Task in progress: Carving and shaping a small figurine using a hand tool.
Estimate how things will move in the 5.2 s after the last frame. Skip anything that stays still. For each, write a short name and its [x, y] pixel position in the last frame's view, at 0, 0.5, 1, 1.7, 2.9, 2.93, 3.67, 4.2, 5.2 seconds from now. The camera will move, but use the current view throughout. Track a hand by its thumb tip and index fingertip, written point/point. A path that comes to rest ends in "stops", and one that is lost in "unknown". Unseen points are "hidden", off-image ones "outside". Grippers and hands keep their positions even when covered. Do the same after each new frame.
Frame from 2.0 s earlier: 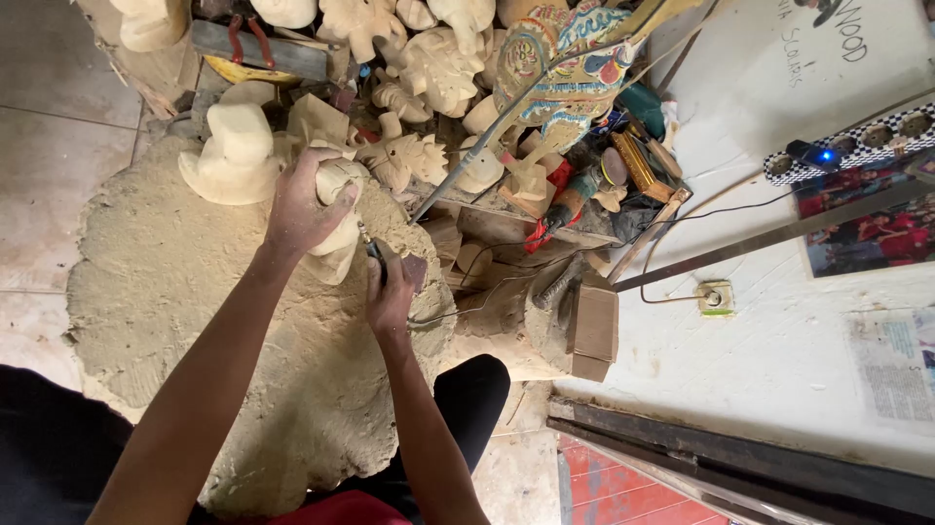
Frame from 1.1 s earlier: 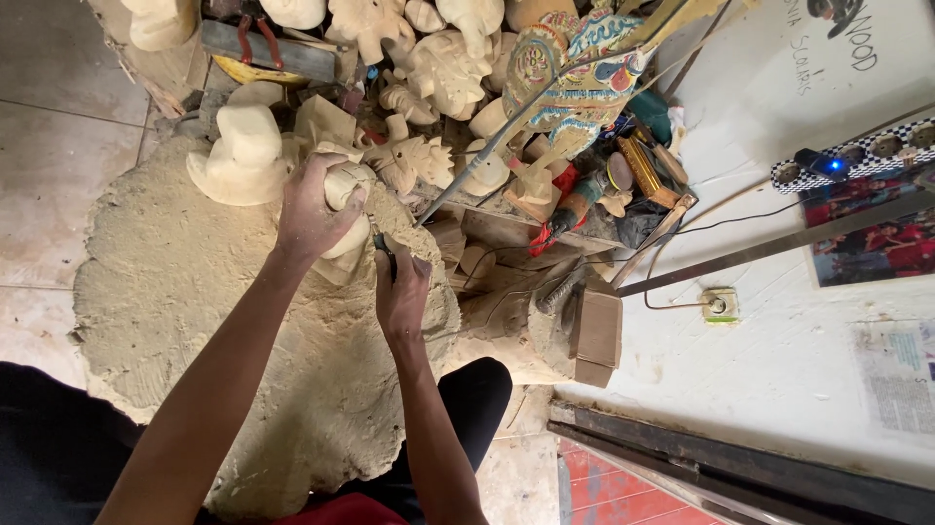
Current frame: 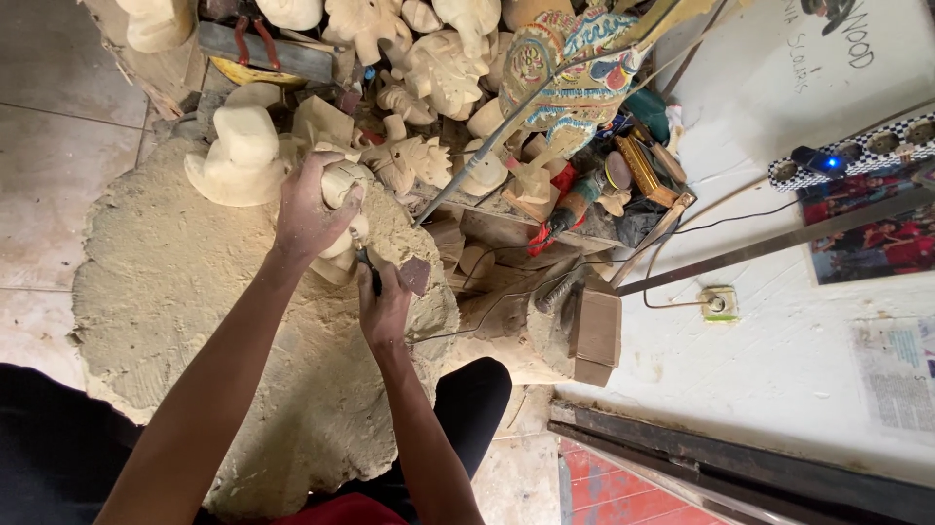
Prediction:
left hand: [363, 188]/[345, 156] [365, 191]/[346, 159] [364, 189]/[345, 157] [366, 208]/[348, 150] [363, 193]/[351, 169] stops

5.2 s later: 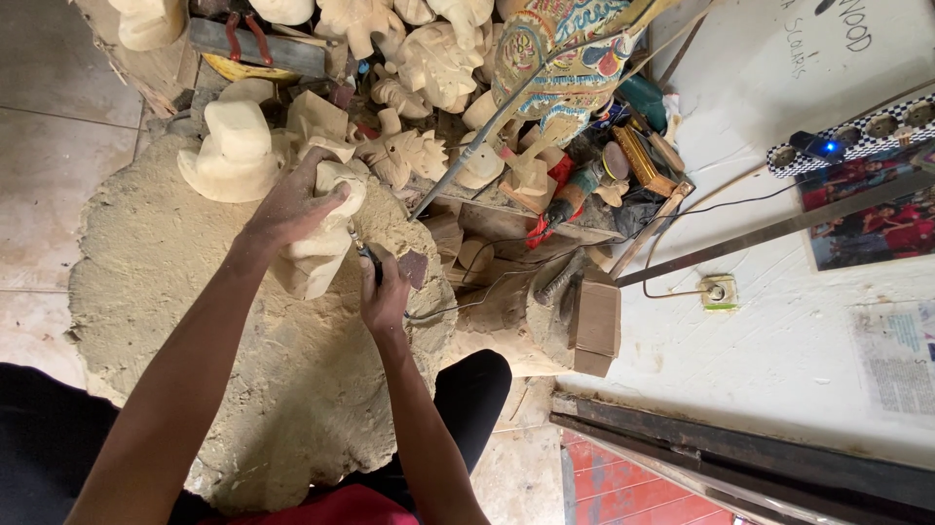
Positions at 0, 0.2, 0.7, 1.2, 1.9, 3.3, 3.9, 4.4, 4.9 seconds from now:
left hand: [349, 186]/[339, 163] [344, 186]/[336, 162] [345, 187]/[338, 161] [346, 189]/[340, 163] [356, 190]/[339, 161] [338, 187]/[302, 163] stops

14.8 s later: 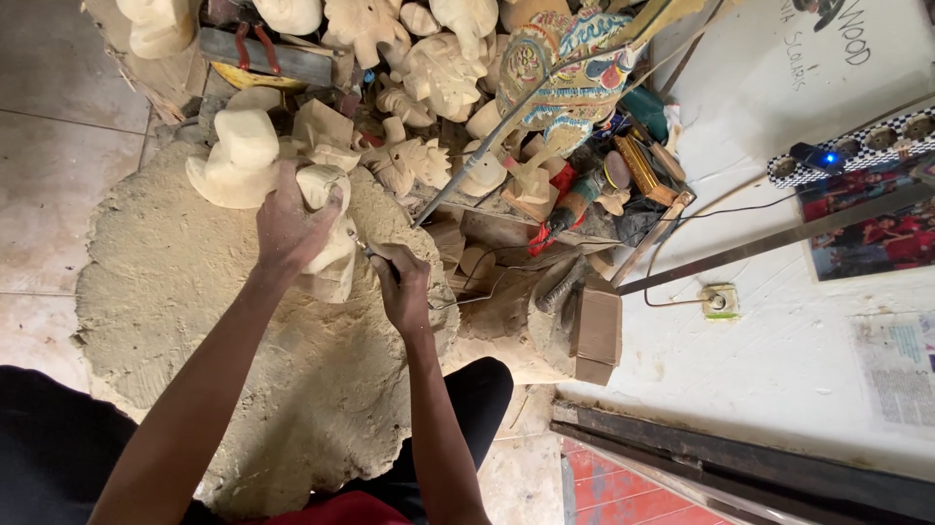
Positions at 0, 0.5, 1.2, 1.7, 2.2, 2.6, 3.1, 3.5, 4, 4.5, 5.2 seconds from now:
left hand: [338, 195]/[310, 173] [335, 188]/[306, 168] [331, 188]/[302, 168] [355, 201]/[320, 162] [343, 215]/[306, 161] [355, 223]/[312, 161] [350, 220]/[326, 165] [345, 236]/[322, 184] [344, 235]/[321, 183] [345, 238]/[322, 185] [342, 243]/[321, 186]
right hand: [371, 255]/[366, 248] [373, 258]/[367, 246] [370, 262]/[364, 252] [388, 258]/[387, 243] [368, 266]/[369, 258] [369, 259]/[368, 248] [360, 261]/[361, 253] [358, 260]/[361, 253] [355, 265]/[357, 261] [357, 268]/[360, 265] [354, 267]/[362, 267]

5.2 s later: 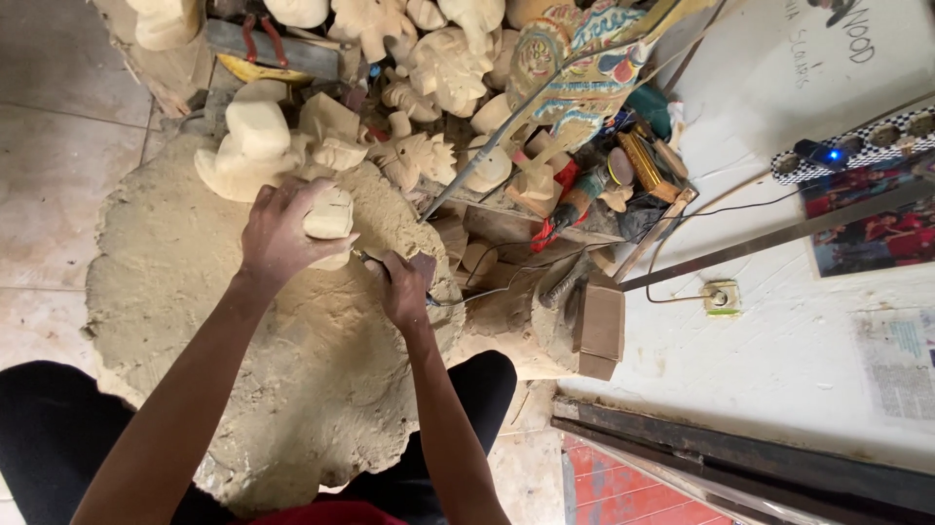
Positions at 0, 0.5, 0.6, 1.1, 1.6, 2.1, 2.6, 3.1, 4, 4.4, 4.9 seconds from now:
left hand: [350, 237]/[330, 180] [352, 237]/[333, 180] [350, 238]/[333, 179] [352, 238]/[333, 178] [349, 237]/[333, 180] [357, 244]/[351, 181] stops

